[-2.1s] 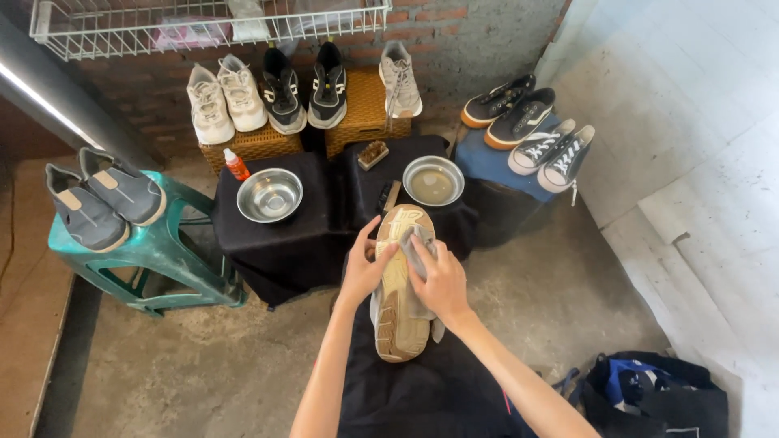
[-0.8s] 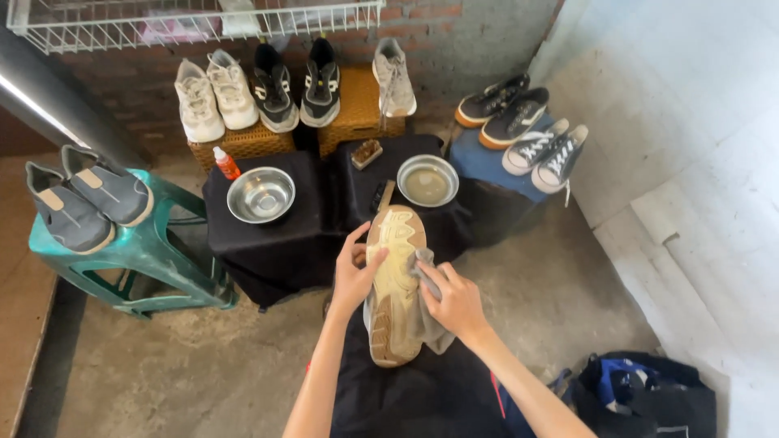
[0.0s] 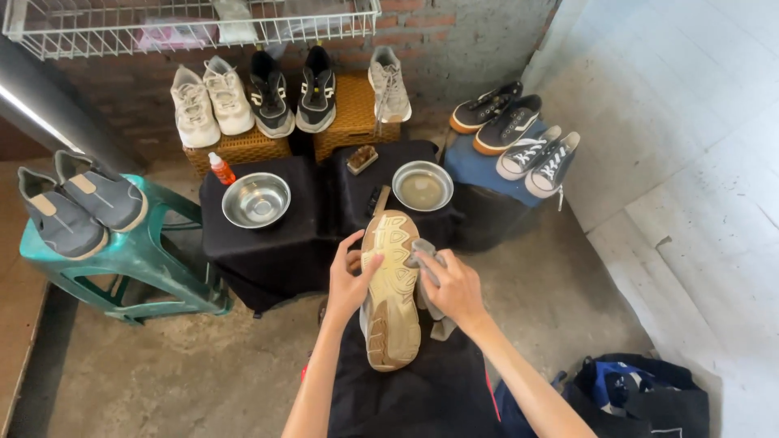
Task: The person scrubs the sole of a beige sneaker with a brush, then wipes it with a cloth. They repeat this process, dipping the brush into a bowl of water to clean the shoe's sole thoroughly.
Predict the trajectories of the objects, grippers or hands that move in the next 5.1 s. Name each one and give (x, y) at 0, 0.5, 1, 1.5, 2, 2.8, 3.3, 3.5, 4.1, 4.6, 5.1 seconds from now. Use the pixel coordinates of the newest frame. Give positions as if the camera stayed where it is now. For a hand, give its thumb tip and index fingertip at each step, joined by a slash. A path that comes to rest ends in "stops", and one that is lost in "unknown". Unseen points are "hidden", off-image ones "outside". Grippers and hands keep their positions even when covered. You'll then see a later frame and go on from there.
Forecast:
grey cloth: (430, 292) (422, 258) (427, 285) (399, 266) (407, 267) (399, 250) (411, 272) (417, 253) (431, 269) (435, 294) (421, 271)
left hand: (381, 258)/(362, 232) (382, 263)/(361, 234) (386, 261)/(364, 231) (389, 270)/(360, 230) (398, 282)/(365, 228) (388, 285)/(354, 230) (391, 285)/(360, 232) (393, 284)/(361, 230) (392, 286)/(360, 229) (396, 286)/(372, 233) (383, 276)/(352, 227)
right hand: (422, 271)/(418, 258) (412, 272)/(410, 256) (426, 270)/(423, 254) (380, 228)/(387, 206) (386, 227)/(390, 211) (374, 259)/(373, 247) (391, 241)/(395, 231) (404, 213)/(412, 209) (426, 229)/(432, 223) (431, 256)/(425, 239) (410, 242)/(405, 233)

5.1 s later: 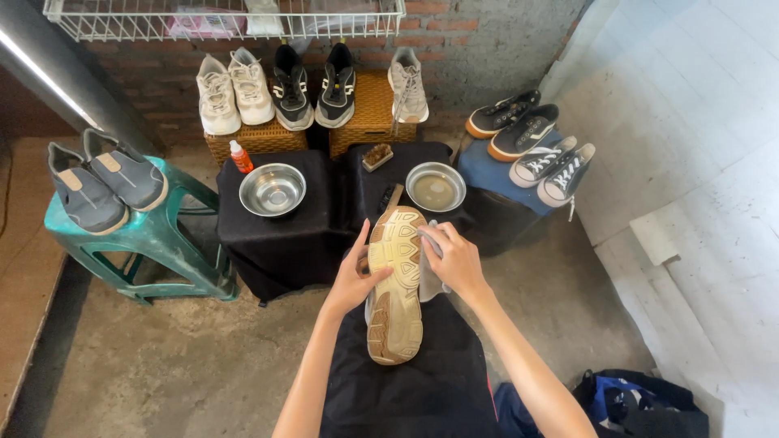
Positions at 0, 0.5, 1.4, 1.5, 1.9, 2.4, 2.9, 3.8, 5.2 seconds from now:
beige sneaker: (396, 286) (398, 288) (397, 287) (396, 287) (395, 287) (397, 287) (398, 286) (398, 287) (398, 234)
grey cloth: (430, 270) (443, 275) (432, 292) (429, 272) (424, 294) (429, 263) (441, 262) (418, 259) (416, 377)
left hand: (393, 272)/(365, 222) (395, 273)/(370, 222) (394, 271)/(365, 222) (393, 271)/(368, 222) (389, 269)/(368, 223) (393, 272)/(371, 223) (395, 273)/(369, 223) (390, 271)/(372, 225) (383, 258)/(336, 240)
right hand: (421, 240)/(417, 231) (435, 244)/(435, 240) (419, 256)/(423, 244) (423, 233)/(427, 215) (410, 280)/(413, 260) (425, 246)/(422, 232) (443, 230)/(448, 217) (405, 228)/(415, 208) (421, 230)/(408, 221)

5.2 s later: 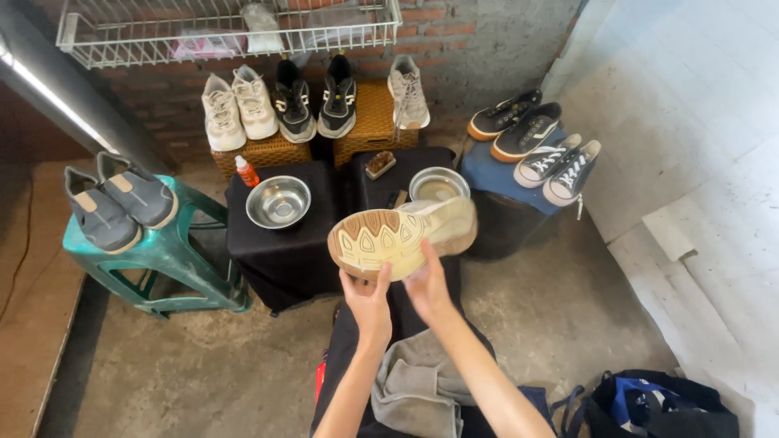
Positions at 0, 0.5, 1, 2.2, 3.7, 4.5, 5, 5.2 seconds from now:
beige sneaker: (402, 238) (402, 281) (397, 289) (402, 285) (405, 287) (401, 296) (409, 295) (409, 301)
black-bristled wooden brush: (398, 200) (398, 200) (398, 200) (414, 176) (439, 189) (412, 281) (425, 253) (406, 278)
left hand: (388, 264)/(340, 248) (395, 286)/(349, 226) (400, 293)/(365, 250) (399, 295)/(383, 267) (401, 303)/(396, 279) (406, 313)/(391, 285) (412, 315)/(379, 275) (412, 317)/(378, 271)
right hand: (424, 234)/(411, 225) (400, 266)/(402, 249) (399, 266)/(417, 261) (401, 194)/(414, 161) (423, 199)/(442, 177) (406, 314)/(405, 264) (408, 270)/(426, 239) (387, 300)/(404, 266)

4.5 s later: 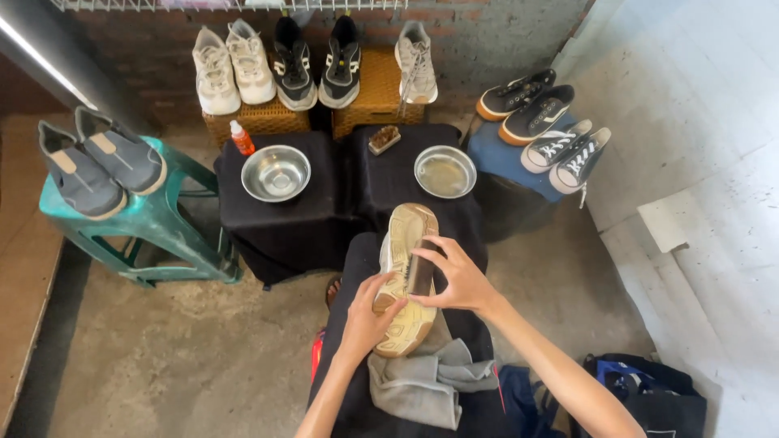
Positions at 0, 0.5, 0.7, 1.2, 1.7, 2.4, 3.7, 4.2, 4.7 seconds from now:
black-bristled wooden brush: (421, 271) (435, 242) (414, 267) (421, 258) (436, 243) (414, 268) (440, 241) (419, 264) (431, 241)
left hand: (409, 300)/(394, 270) (415, 302)/(383, 260) (415, 304)/(382, 255) (415, 298)/(376, 253) (417, 296)/(381, 254) (419, 302)/(385, 254) (419, 297)/(375, 255) stops
right hand: (409, 301)/(411, 251) (413, 256)/(432, 225) (389, 286)/(408, 252) (396, 266)/(422, 245) (409, 251)/(439, 230) (388, 286)/(410, 251) (416, 248)/(440, 222) (395, 282)/(408, 244) (408, 252)/(421, 223)

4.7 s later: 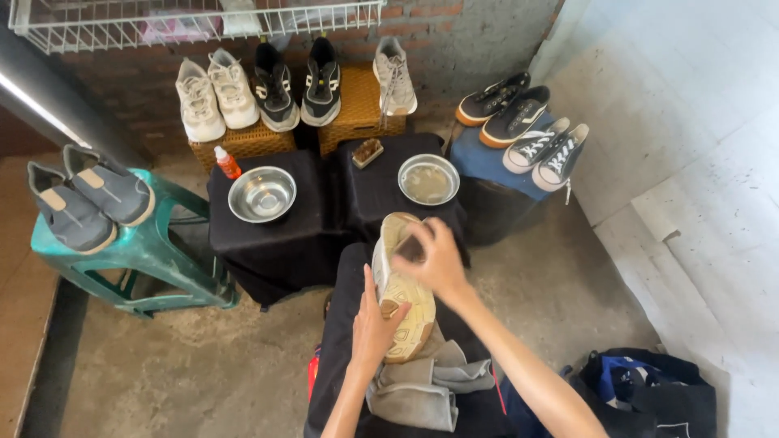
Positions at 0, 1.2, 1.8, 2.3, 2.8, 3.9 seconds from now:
black-bristled wooden brush: (413, 247) (394, 272) (402, 217) (390, 274) (395, 258) (397, 250)
left hand: (408, 304)/(365, 265) (406, 308)/(362, 265) (403, 306)/(374, 267) (402, 307)/(381, 276) (405, 293)/(372, 257) (413, 294)/(378, 250)
right hand: (395, 260)/(406, 231) (386, 298)/(378, 267) (389, 227)/(399, 199) (386, 305)/(369, 265) (387, 287)/(372, 245) (386, 275)/(372, 230)

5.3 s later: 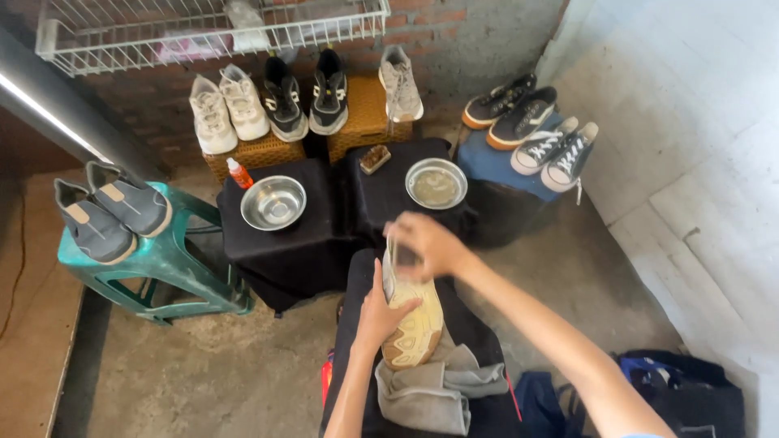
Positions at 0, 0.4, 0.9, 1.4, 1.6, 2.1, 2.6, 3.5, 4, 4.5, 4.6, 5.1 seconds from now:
black-bristled wooden brush: (405, 251) (419, 248) (409, 252) (420, 272) (410, 243) (409, 268) (412, 249) (412, 273) (441, 178) (436, 181) (439, 173) (436, 184)
right hand: (393, 277)/(384, 231) (405, 268)/(401, 222) (395, 270)/(394, 225) (416, 296)/(392, 254) (398, 261)/(399, 217) (400, 295)/(383, 250) (401, 270)/(403, 226) (403, 305)/(386, 261) (428, 189)/(447, 158) (421, 191)/(443, 166) (424, 179)/(447, 162) (420, 197)/(436, 169)

